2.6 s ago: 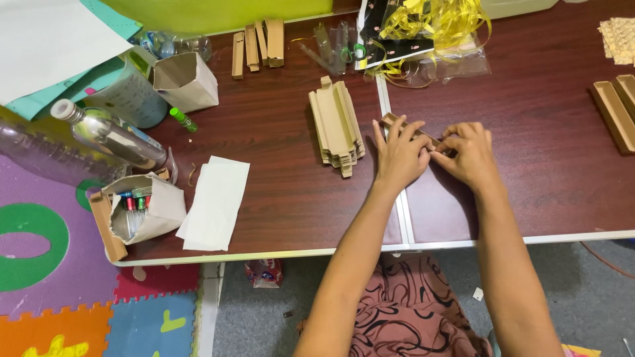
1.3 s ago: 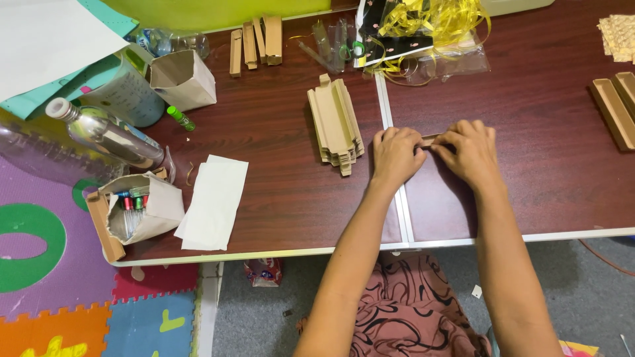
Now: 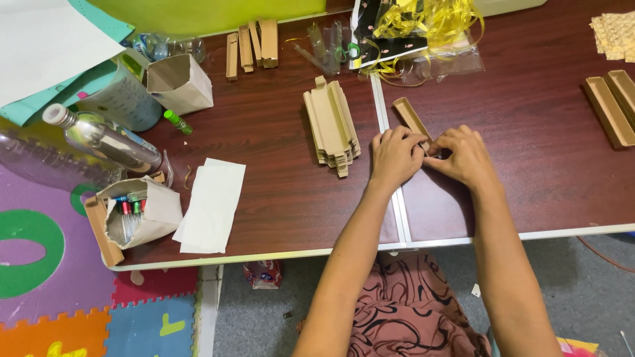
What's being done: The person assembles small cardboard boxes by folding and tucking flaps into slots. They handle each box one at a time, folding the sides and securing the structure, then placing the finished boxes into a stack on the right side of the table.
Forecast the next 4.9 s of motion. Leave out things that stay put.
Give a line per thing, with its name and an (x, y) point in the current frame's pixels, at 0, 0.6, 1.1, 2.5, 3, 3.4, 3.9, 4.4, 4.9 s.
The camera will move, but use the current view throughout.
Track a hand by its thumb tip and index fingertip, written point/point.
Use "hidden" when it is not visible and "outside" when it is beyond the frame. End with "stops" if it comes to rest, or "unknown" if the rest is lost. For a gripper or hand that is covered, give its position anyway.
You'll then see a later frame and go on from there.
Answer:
narrow brown cardboard box: (418, 129) (431, 134) (428, 142) (434, 126) (429, 138) (428, 141) (414, 136) (426, 128) (427, 141)
right hand: (424, 161)/(433, 155) (429, 151)/(428, 142) (432, 150)/(436, 146) (424, 160)/(429, 141) (442, 145)/(445, 140) (439, 149)/(444, 146) (436, 152)/(441, 149) (435, 149)/(436, 138) (443, 147)/(445, 144)

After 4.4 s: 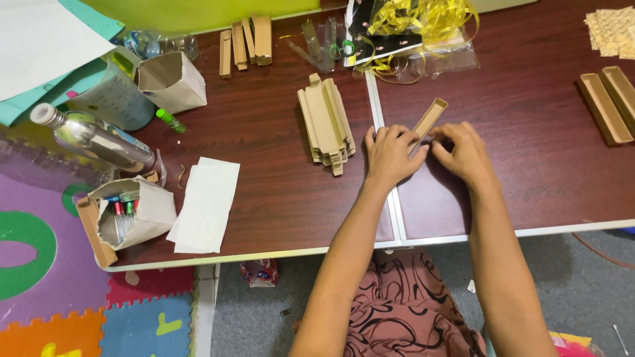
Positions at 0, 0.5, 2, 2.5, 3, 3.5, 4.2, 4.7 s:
narrow brown cardboard box: (423, 127) (424, 140) (613, 109) (611, 108) (609, 107) (600, 103) stops
brown cardboard box blank with end flaps: (324, 119) (324, 119) (324, 119) (324, 119) (324, 119) (324, 119) (322, 119) (314, 107)
left hand: (422, 148)/(417, 138) (409, 148)/(411, 144) (411, 141)/(409, 117) (411, 141)/(409, 118) (413, 140)/(411, 116) (409, 121)/(408, 96) (308, 126)/(298, 129) (302, 118)/(291, 109)
right hand: (432, 147)/(432, 137) (439, 146)/(442, 143) (625, 140)/(630, 141) (618, 133)/(625, 134) (623, 130)/(633, 129) (601, 121)/(598, 120) (350, 142)/(354, 127) (336, 135)/(343, 121)

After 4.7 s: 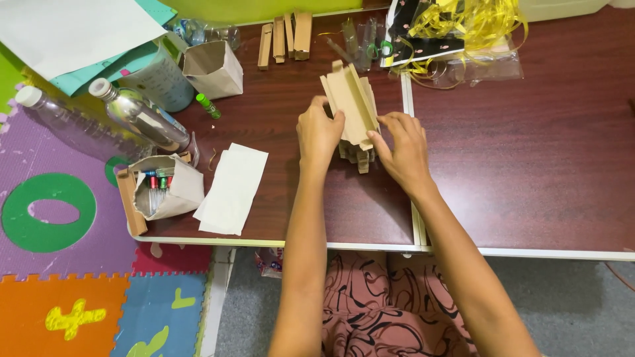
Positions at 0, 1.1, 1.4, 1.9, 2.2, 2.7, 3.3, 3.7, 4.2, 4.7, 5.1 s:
brown cardboard box blank with end flaps: (350, 104) (450, 142) (453, 141) (452, 145) (453, 146) (453, 147) (452, 151) (455, 147) stops
left hand: (338, 114)/(328, 104) (438, 157)/(443, 151) (445, 159)/(445, 152) (439, 150)/(435, 146) (440, 155)/(445, 150) (433, 146)/(441, 126) (437, 146)/(441, 145) (442, 150)/(445, 144) (442, 158)/(445, 140) (442, 158)/(446, 137) (441, 158)/(443, 133)
right hand: (370, 134)/(378, 119) (478, 148)/(488, 123) (448, 160)/(451, 145) (461, 154)/(464, 152) (452, 157)/(453, 152) (475, 152)/(472, 132) (465, 149)/(465, 147) (453, 150)/(450, 150) (446, 155)/(451, 136) (444, 157)/(448, 137) (455, 158)/(455, 150)

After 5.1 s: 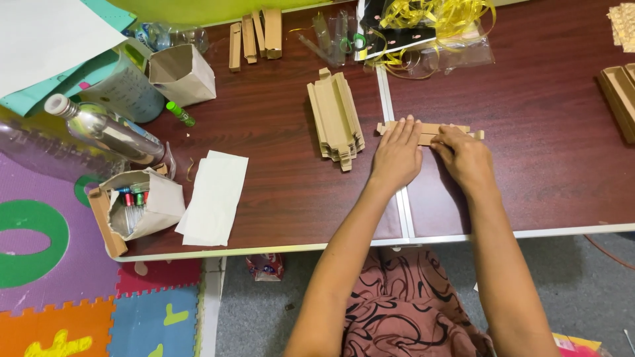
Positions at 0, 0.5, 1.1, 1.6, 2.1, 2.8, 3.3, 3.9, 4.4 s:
brown cardboard box blank with end flaps: (429, 134) (429, 133) (426, 135) (430, 130) (429, 148) (434, 167) (434, 174) (432, 178) (432, 179)
left hand: (420, 148)/(420, 123) (418, 140)/(418, 141) (417, 141)/(417, 137) (417, 141)/(416, 131) (432, 157)/(430, 141) (436, 157)/(432, 127) (431, 162)/(431, 133) stops
right hand: (433, 147)/(432, 139) (439, 136)/(440, 135) (438, 135)/(438, 129) (452, 123)/(453, 121) (434, 136)/(447, 119) (434, 150)/(438, 129) (435, 147)/(437, 129) (437, 140)/(436, 136) (435, 143)/(435, 140)

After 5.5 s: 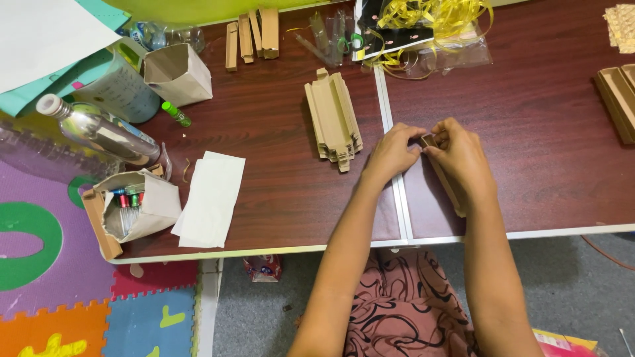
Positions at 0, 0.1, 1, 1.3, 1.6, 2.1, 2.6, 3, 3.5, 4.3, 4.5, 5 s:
brown cardboard box blank with end flaps: (444, 176) (461, 156) (438, 140) (428, 149) (426, 155) (422, 172) (422, 174) (422, 175) (422, 176) (430, 175) (444, 175) (456, 149)
left hand: (418, 152)/(425, 132) (417, 151)/(428, 131) (438, 159)/(436, 141) (426, 154)/(424, 123) (427, 157)/(425, 121) (425, 160)/(425, 136) (423, 161)/(429, 137) (424, 163)/(429, 137) (424, 163)/(430, 138) (423, 156)/(426, 138) (419, 149)/(424, 139) (417, 152)/(421, 134)
right hand: (428, 151)/(432, 134) (428, 153)/(430, 137) (439, 136)/(444, 125) (435, 147)/(440, 125) (432, 151)/(435, 125) (434, 143)/(441, 134) (435, 142)/(442, 130) (439, 140)/(435, 139) (433, 142)/(432, 139) (434, 143)/(433, 135) (432, 147)/(432, 135) (430, 152)/(429, 140)

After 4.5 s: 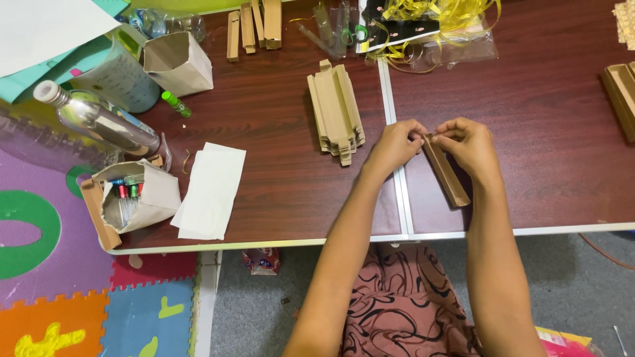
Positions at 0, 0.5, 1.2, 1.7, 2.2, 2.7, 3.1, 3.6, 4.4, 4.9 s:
brown cardboard box blank with end flaps: (446, 171) (459, 145) (432, 135) (433, 133) (418, 128) (431, 122) (441, 127) (435, 131) (420, 127) (425, 120)
right hand: (435, 143)/(435, 130) (432, 147)/(431, 135) (440, 141)/(440, 137) (438, 139)/(441, 137) (438, 143)/(443, 142) (422, 151)/(434, 147) (459, 124)/(467, 118) (441, 140)/(447, 134) (439, 142)/(442, 140) (424, 149)/(431, 143)

